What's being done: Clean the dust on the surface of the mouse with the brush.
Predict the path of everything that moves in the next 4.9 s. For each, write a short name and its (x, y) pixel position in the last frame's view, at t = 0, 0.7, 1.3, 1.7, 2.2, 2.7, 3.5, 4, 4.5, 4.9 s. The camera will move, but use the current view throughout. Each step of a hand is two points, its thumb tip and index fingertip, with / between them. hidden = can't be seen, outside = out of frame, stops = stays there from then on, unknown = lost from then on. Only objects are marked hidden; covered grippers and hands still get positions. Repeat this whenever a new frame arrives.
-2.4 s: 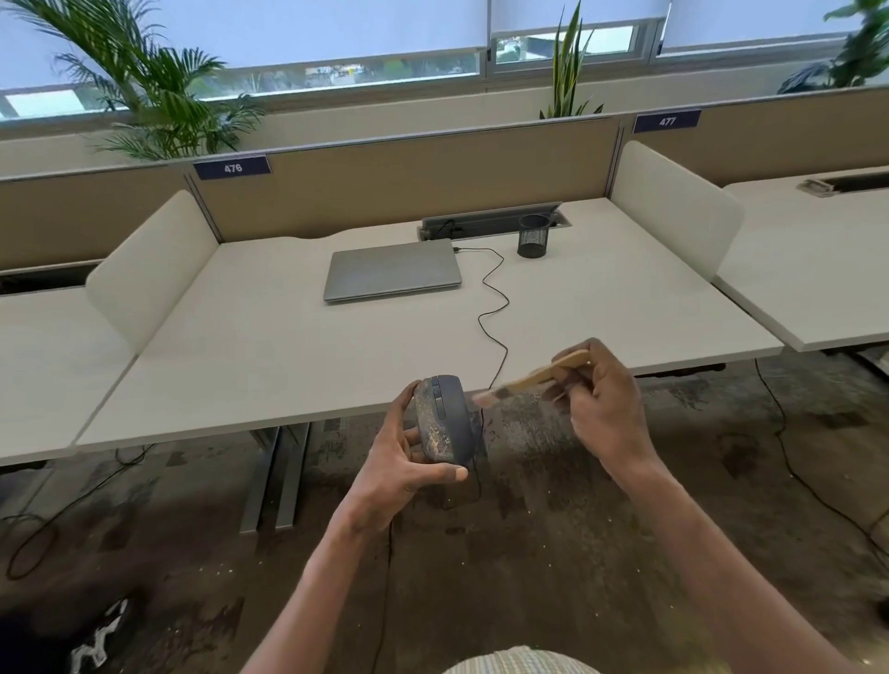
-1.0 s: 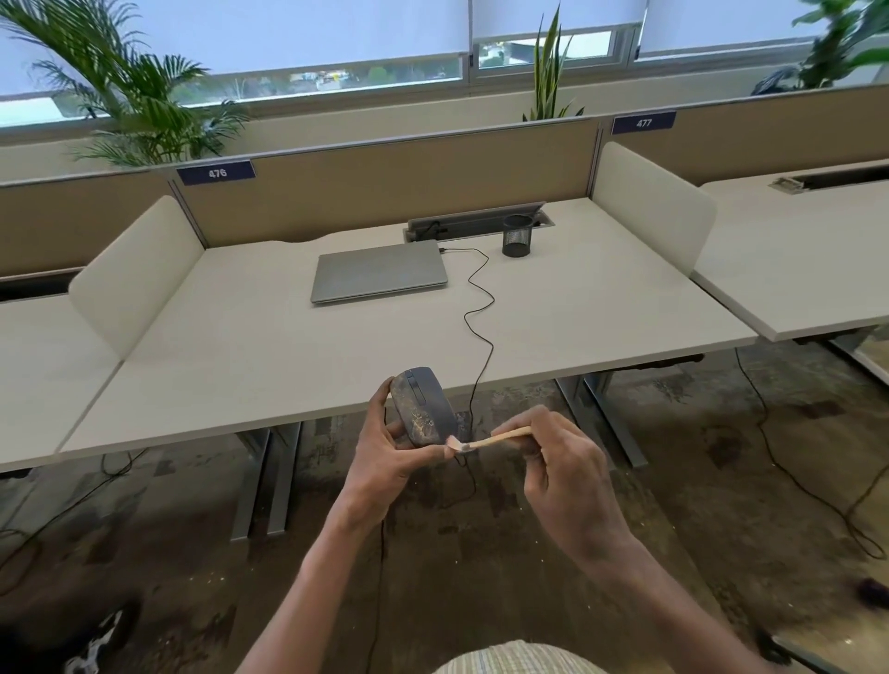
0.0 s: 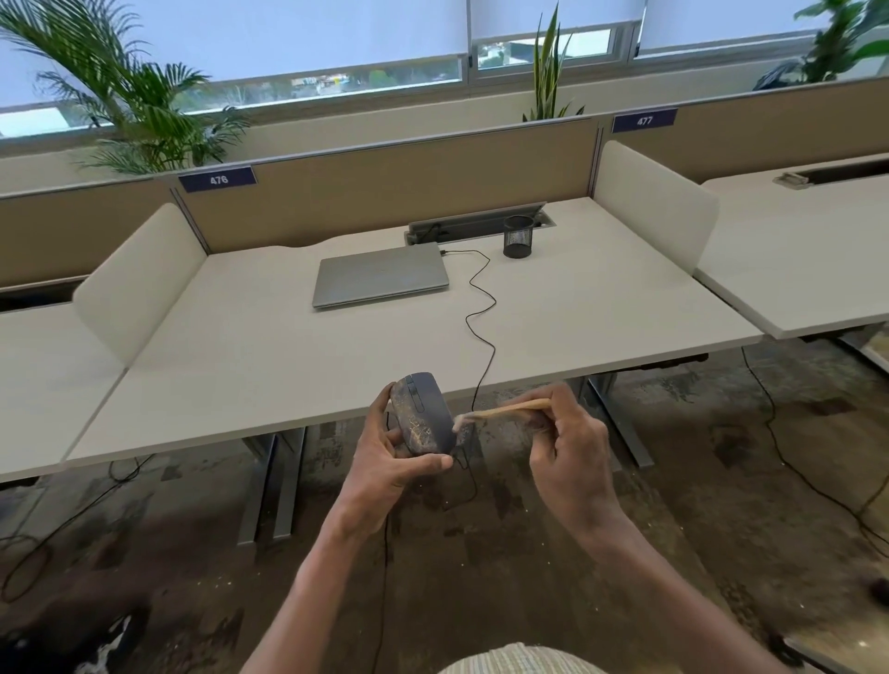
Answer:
dark gray wired computer mouse: (422, 413) (435, 425) (434, 417) (416, 406) (419, 402) (425, 407) (458, 429) (449, 423) (451, 412) (463, 417)
small wooden-handled brush: (506, 410) (498, 362) (469, 378) (474, 436) (479, 421) (503, 410) (458, 366) (448, 358) (498, 359) (515, 366)
left hand: (456, 472)/(402, 384) (455, 486)/(416, 391) (463, 472)/(409, 385) (451, 460)/(392, 377) (451, 454)/(395, 372) (457, 462)/(401, 376) (473, 492)/(436, 386) (456, 483)/(425, 384) (473, 458)/(424, 407) (483, 456)/(430, 412)
right hand: (530, 418)/(525, 405) (526, 359)/(521, 348) (495, 375)/(484, 362) (498, 435)/(483, 427) (508, 430)/(492, 415) (521, 417)/(518, 407) (462, 358)/(461, 359) (451, 358)/(450, 355) (505, 352)/(502, 365) (520, 362)/(520, 371)

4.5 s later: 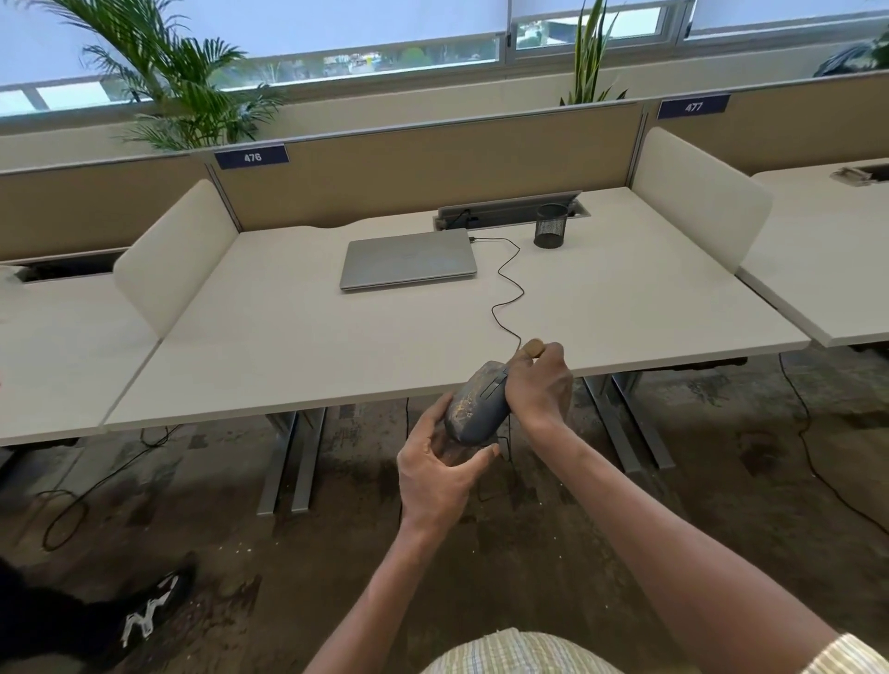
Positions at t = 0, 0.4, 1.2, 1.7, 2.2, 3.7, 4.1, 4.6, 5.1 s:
dark gray wired computer mouse: (478, 403) (490, 409) (489, 411) (494, 415) (481, 417) (478, 449) (483, 453) (478, 453) (475, 450)
small wooden-handled brush: (529, 352) (546, 360) (548, 363) (553, 370) (562, 370) (436, 416) (444, 424) (442, 436) (432, 421)
left hand: (499, 450)/(451, 396) (510, 449)/(456, 401) (510, 454)/(460, 399) (511, 458)/(466, 405) (491, 457)/(451, 405) (497, 472)/(478, 457) (500, 478)/(481, 464) (493, 478)/(477, 461) (491, 472)/(473, 454)
right hand: (536, 344)/(533, 358) (552, 356)/(550, 365) (552, 361)/(550, 369) (555, 372)/(556, 374) (579, 361)/(577, 356) (435, 400)/(426, 367) (441, 406)/(430, 373) (439, 418)/(426, 388) (431, 407)/(420, 380)

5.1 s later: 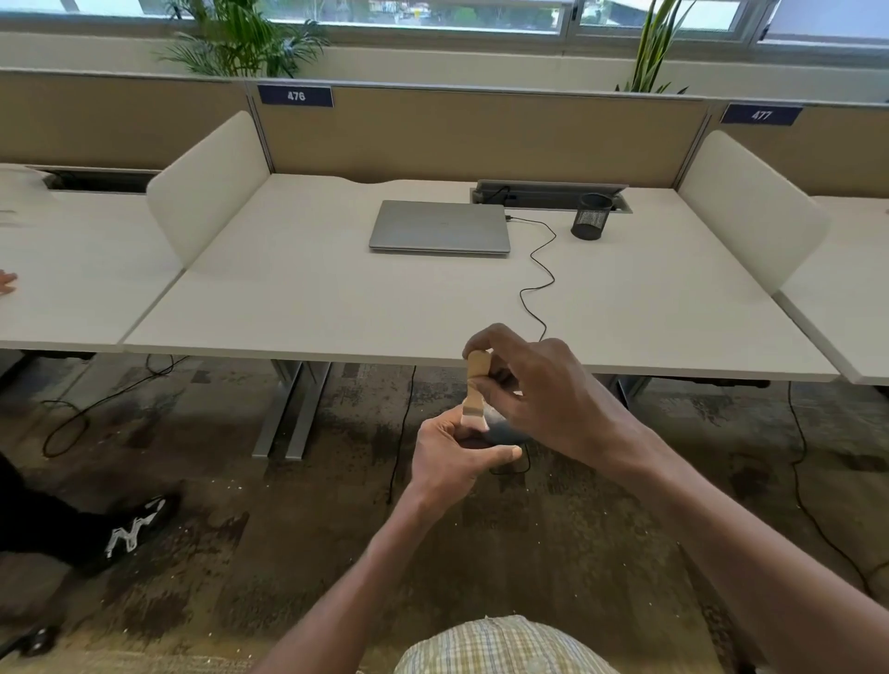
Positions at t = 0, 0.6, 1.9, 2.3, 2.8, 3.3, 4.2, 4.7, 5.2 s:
dark gray wired computer mouse: (500, 428) (505, 422) (513, 407) (506, 407) (505, 407) (502, 410) (480, 418) (471, 422) (476, 414)
small wooden-handled brush: (475, 392) (481, 386) (499, 360) (478, 374) (476, 364) (490, 364) (477, 367) (472, 372) (484, 388)
left hand: (514, 452)/(497, 431) (512, 446)/(498, 414) (508, 435)/(491, 400) (505, 436)/(488, 405) (506, 438)/(486, 394) (505, 441)/(481, 386) (479, 455)/(451, 399) (471, 459)/(442, 403) (476, 448)/(443, 395)
right hand: (475, 378)/(469, 349) (481, 375)/(473, 345) (510, 334)/(504, 311) (491, 353)/(476, 339) (492, 350)/(477, 331) (511, 350)/(486, 344) (499, 354)/(478, 353) (492, 358)/(471, 358) (497, 380)/(489, 360)

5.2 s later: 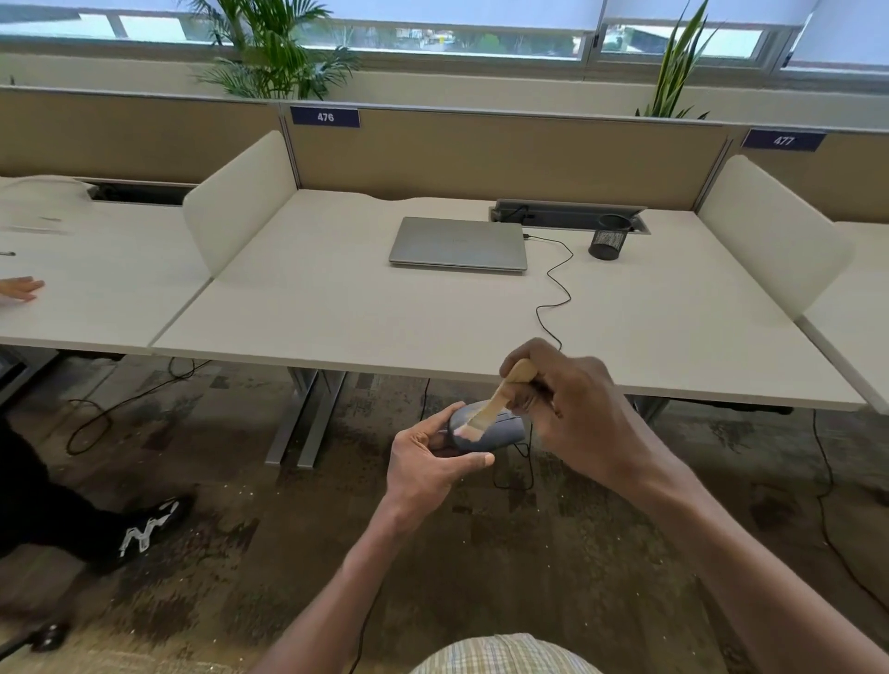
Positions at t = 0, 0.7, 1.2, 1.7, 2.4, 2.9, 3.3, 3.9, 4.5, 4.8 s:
small wooden-handled brush: (499, 400) (499, 399) (508, 388) (512, 394) (476, 402) (469, 400) (468, 386) (471, 367) (476, 366) (486, 369)
left hand: (488, 461)/(457, 407) (495, 465)/(465, 410) (494, 465)/(466, 409) (497, 462)/(468, 406) (500, 466)/(484, 433) (501, 465)/(488, 448) (502, 459)/(487, 429) (501, 459)/(477, 402) (499, 464)/(471, 410) (498, 468)/(468, 411)
right hand: (512, 393)/(504, 373) (519, 396)/(502, 376) (532, 387)/(513, 365) (533, 387)/(516, 368) (483, 387)/(474, 366) (465, 369)/(459, 351) (461, 361)/(462, 344) (466, 338)/(460, 301) (475, 343)/(474, 313) (486, 347)/(484, 316)

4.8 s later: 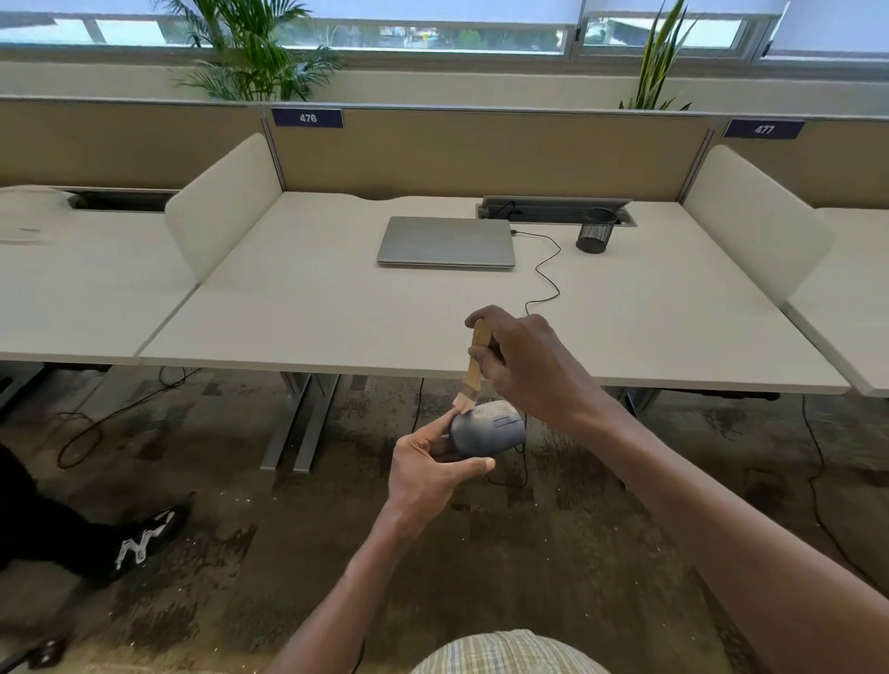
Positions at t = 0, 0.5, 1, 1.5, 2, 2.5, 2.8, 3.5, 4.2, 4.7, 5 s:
dark gray wired computer mouse: (488, 428) (490, 429) (489, 428) (490, 425) (489, 420) (487, 424) (482, 430) (472, 437) (468, 426) (465, 425) (473, 427)
small wooden-handled brush: (474, 367) (478, 370) (485, 367) (487, 373) (488, 360) (482, 364) (478, 370) (483, 375) (495, 375) (491, 381) (484, 372)
left hand: (490, 465)/(459, 410) (491, 468)/(461, 411) (488, 466)/(461, 411) (493, 462)/(464, 402) (488, 459)/(465, 400) (486, 464)/(460, 406) (482, 473)/(457, 413) (472, 482)/(448, 421) (467, 467)/(444, 411) (467, 464)/(440, 409) (474, 470)/(448, 411)
right hand: (473, 345)/(470, 315) (508, 347)/(487, 342) (514, 351)/(489, 341) (507, 360)/(488, 343) (507, 345)/(495, 330) (493, 347)/(485, 330) (489, 350)/(484, 338) (495, 357)/(489, 343) (511, 357)/(504, 345) (505, 363)/(495, 346) (499, 352)/(492, 336)

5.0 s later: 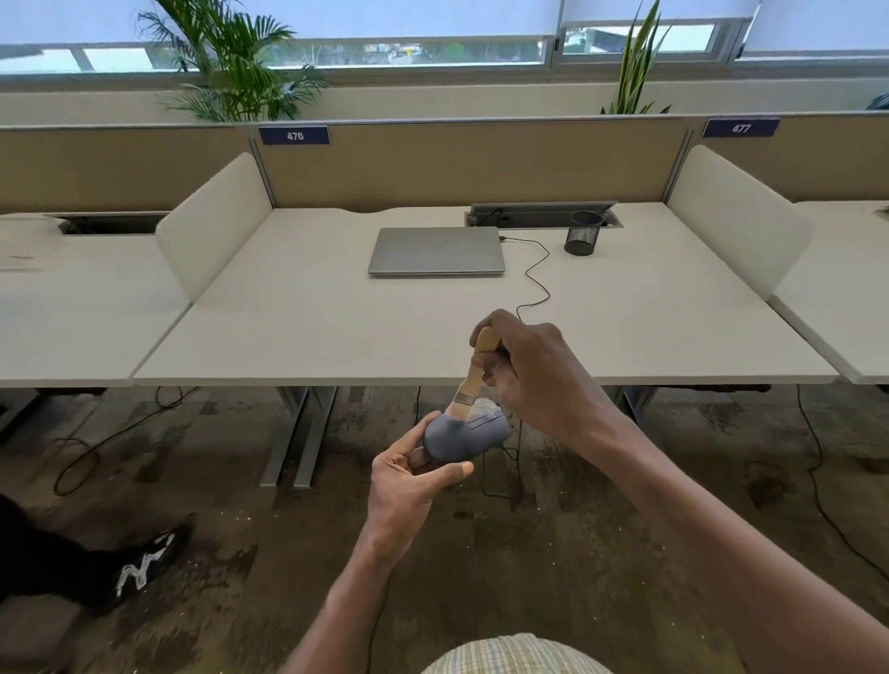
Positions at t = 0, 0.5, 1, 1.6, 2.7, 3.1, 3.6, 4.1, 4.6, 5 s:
dark gray wired computer mouse: (467, 431) (471, 435) (469, 432) (461, 417) (446, 420) (440, 414) (442, 407) stops
small wooden-handled brush: (474, 375) (464, 376) (464, 361) (453, 382) (429, 405) (447, 415) (450, 407) (461, 399) (481, 406) (501, 404)
left hand: (469, 473)/(442, 417) (471, 479)/(446, 420) (469, 476)/(445, 418) (470, 451)/(438, 401) (455, 448)/(430, 410) (457, 443)/(423, 398) (461, 441)/(431, 392) (451, 440)/(416, 393) (451, 444)/(418, 393) (451, 448)/(421, 396)
right hand: (487, 355)/(479, 340) (468, 353)/(456, 314) (463, 332)/(459, 297) (469, 366)/(447, 342) (436, 394)/(431, 403) (469, 404)/(450, 412) (475, 406)/(456, 395) (487, 400)/(471, 385) (502, 406)/(498, 396) (515, 398)/(518, 393)

